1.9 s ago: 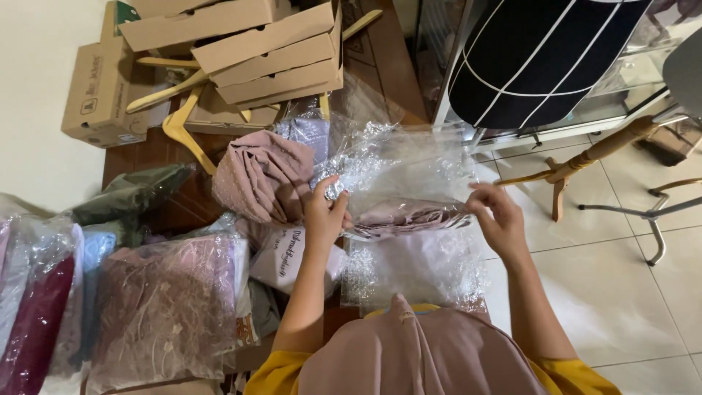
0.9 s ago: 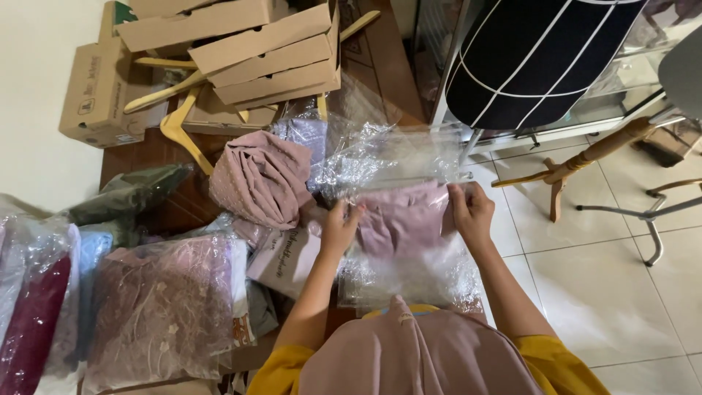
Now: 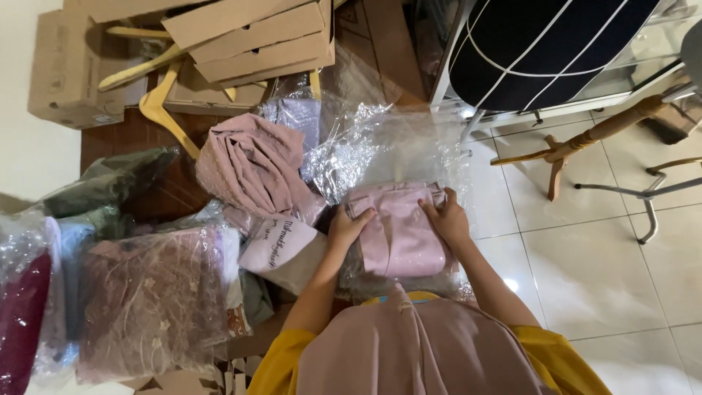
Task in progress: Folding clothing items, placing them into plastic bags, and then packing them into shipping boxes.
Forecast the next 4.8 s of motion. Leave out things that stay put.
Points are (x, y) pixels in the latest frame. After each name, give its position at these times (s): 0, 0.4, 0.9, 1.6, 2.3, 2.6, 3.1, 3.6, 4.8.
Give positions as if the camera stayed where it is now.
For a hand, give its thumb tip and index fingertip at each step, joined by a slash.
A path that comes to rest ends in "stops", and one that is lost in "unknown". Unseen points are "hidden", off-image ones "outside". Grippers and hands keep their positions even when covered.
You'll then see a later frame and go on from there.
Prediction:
bagged light pink garment: (399, 230) (396, 230) (396, 230) (394, 230) (395, 230) (399, 234) (398, 236) (389, 233) (139, 317)
left hand: (375, 212)/(354, 197) (398, 213)/(375, 180) (394, 216)/(375, 187) (394, 217)/(376, 189) (395, 218)/(376, 189) (376, 216)/(353, 192) (355, 209)/(334, 195) (352, 233)/(336, 200) (171, 346)/(123, 327)
right hand: (422, 203)/(448, 188) (402, 214)/(420, 182) (398, 215)/(412, 186) (398, 216)/(412, 187) (398, 217)/(412, 188) (429, 210)/(448, 187) (431, 207)/(440, 194) (430, 216)/(441, 205) (202, 259)/(214, 246)

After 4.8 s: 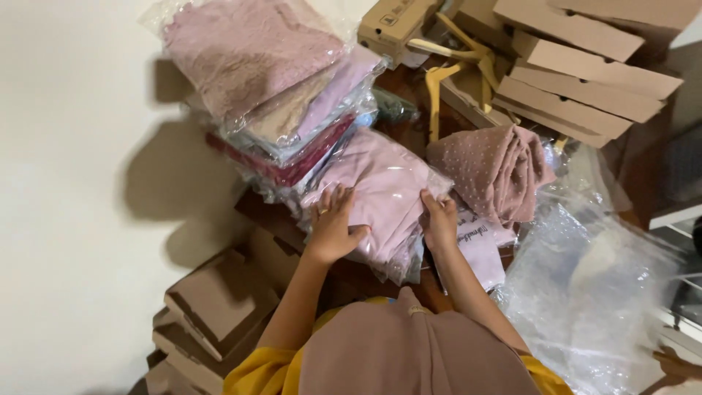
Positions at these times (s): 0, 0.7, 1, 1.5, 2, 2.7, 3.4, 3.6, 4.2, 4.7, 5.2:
bagged light pink garment: (376, 192) (365, 174) stops
dusty pink dotted garment: (491, 171) (491, 171) (491, 171) (491, 171) (491, 171) (454, 153) (527, 195) (557, 233) (594, 368) outside outside
left hand: (367, 230)/(349, 188) (470, 292)/(487, 258) (497, 326)/(520, 303) (516, 327)/(532, 310) (491, 218)/(477, 179) (455, 199)/(447, 193) (526, 200)/(531, 173) (485, 184)/(480, 181) (603, 345)/(600, 334) (541, 330)/(543, 322) (580, 278)/(586, 277)
right hand: (426, 193)/(435, 191) (518, 322)/(549, 316) (515, 328)/(546, 322) (527, 317)/(547, 305) (541, 212)/(550, 198) (445, 171)/(484, 146) (557, 197)/(547, 193) (580, 250)/(568, 242) outside outside outside

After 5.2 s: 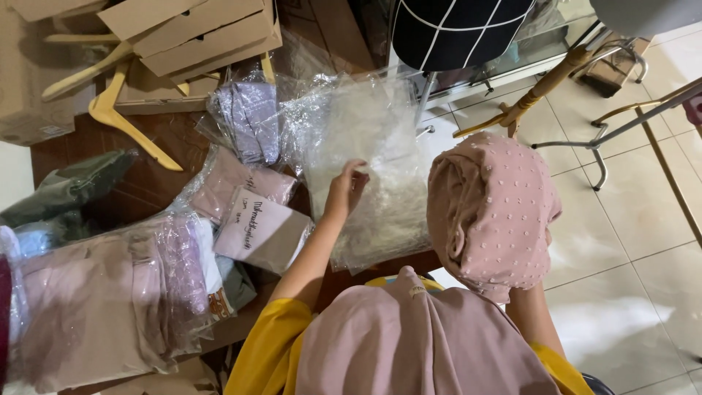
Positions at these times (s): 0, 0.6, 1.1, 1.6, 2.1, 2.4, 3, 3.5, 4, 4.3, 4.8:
dusty pink dotted garment: (491, 214) (429, 208) (423, 216) (423, 212) (424, 208) (420, 208) (436, 221) (411, 205) (424, 204) (438, 205) (424, 198)
clear plastic bag: (367, 170) (350, 148) (356, 156) (358, 104) (375, 106) (373, 90) (372, 120) (366, 116) (410, 90) (410, 119) (410, 116)
left hand: (365, 176)/(369, 170) (386, 176)/(388, 160) (367, 193)/(400, 146) (372, 209)/(414, 186) (399, 223)/(418, 197) (367, 213)/(420, 181) (348, 179)/(389, 139) (378, 198)/(431, 163) (386, 199)/(418, 192) (376, 207)/(399, 190) (385, 223)/(391, 197)
right hand: (499, 247)/(490, 222) (466, 215)/(466, 183) (443, 231)/(433, 202) (439, 203)/(434, 182) (443, 206)/(441, 194) (445, 210)/(446, 195) (470, 225)/(471, 194) (433, 217)/(429, 193) (457, 199)/(454, 183) (447, 212)/(452, 186) (450, 191)/(449, 178)

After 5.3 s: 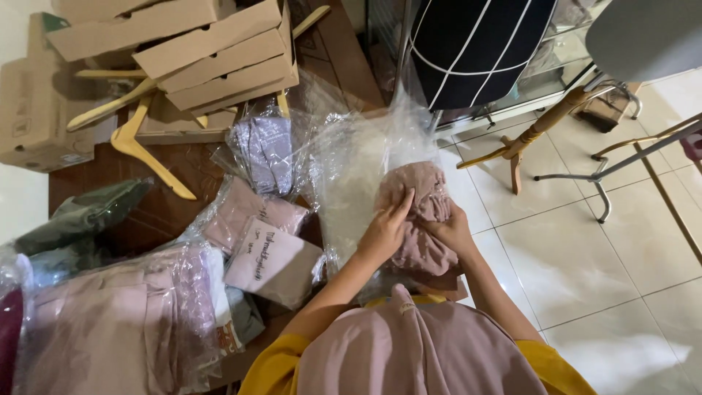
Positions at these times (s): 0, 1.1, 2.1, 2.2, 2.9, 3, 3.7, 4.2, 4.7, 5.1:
dusty pink dotted garment: (419, 222) (401, 235) (394, 205) (393, 206) (424, 175) (414, 176) (369, 179) (354, 181) (373, 181) (383, 191)
clear plastic bag: (400, 148) (395, 184) (372, 170) (370, 165) (423, 168) (414, 170) (375, 189) (373, 191) (394, 176) (395, 184)
left hand: (413, 218)/(415, 188) (368, 214)/(351, 213) (364, 235)/(345, 209) (358, 207)/(354, 191) (387, 235)/(357, 200) (423, 263)/(386, 199) (402, 262)/(436, 229) (328, 226)/(334, 200) (321, 228)/(325, 212) (365, 229)/(364, 211)
right hand: (424, 219)/(426, 199) (427, 233)/(428, 237) (484, 223)/(434, 201) (473, 230)/(428, 209) (433, 205)/(431, 183) (425, 203)/(414, 188) (386, 190)/(379, 189) (419, 250)/(405, 230) (464, 221)/(461, 219) (457, 206)/(455, 204)

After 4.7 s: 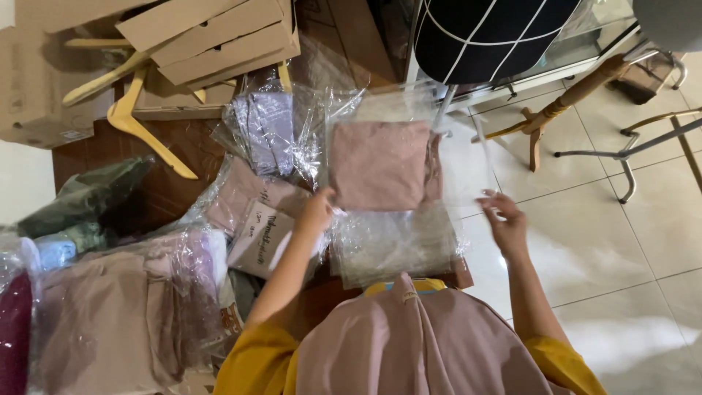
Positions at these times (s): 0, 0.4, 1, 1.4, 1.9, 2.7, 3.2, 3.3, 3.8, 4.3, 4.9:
dusty pink dotted garment: (384, 165) (394, 176) (372, 181) (385, 207) (388, 201) (380, 204) (377, 203) (376, 202) (377, 201) (383, 212) (381, 214)
clear plastic bag: (406, 159) (408, 168) (384, 170) (389, 187) (391, 183) (384, 199) (380, 198) (380, 196) (381, 195) (384, 201) (383, 206)
left hand: (328, 213)/(333, 195) (374, 216)/(373, 196) (349, 175)/(343, 159) (334, 145)/(345, 148) (317, 159)/(318, 151) (303, 179)/(306, 173) (304, 181)/(298, 180) (295, 182)/(293, 182) (297, 183)/(296, 182) (311, 175)/(309, 173) (324, 176)/(315, 162)
right hand: (480, 210)/(477, 207) (472, 192)/(470, 189) (430, 174)/(432, 175) (454, 183)/(463, 181) (480, 172)/(507, 161) (472, 167)/(477, 163) (469, 170)/(474, 157) (469, 167)/(473, 160) (466, 166)/(469, 166) (459, 163)/(465, 165) (405, 223)/(404, 178)

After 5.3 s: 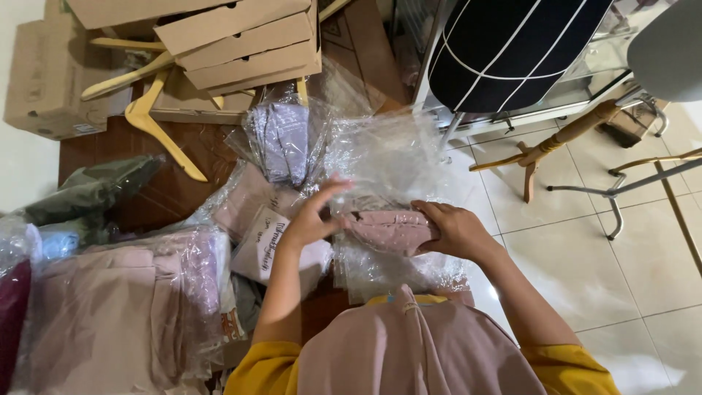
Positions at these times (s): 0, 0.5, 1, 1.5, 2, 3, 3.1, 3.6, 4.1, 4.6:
dusty pink dotted garment: (389, 228) (407, 228) (395, 224) stops
clear plastic bag: (389, 223) (407, 225) (395, 224) stops
left hand: (351, 225)/(352, 188) (379, 236)/(379, 207) (362, 201)/(341, 201) (398, 215)/(388, 190) (398, 216)/(389, 188) (396, 216)/(388, 190) (395, 216)/(387, 190) (395, 217)/(387, 191) (391, 219)/(382, 192) (377, 222)/(354, 195)
right hand: (419, 253)/(415, 201) (445, 261)/(442, 211) (427, 199)/(444, 184) (403, 215)/(406, 190) (403, 213)/(405, 189) (411, 203)/(413, 188) (428, 189)/(431, 178) (436, 169)/(438, 176) (418, 190)/(427, 190) (411, 218)/(410, 196)

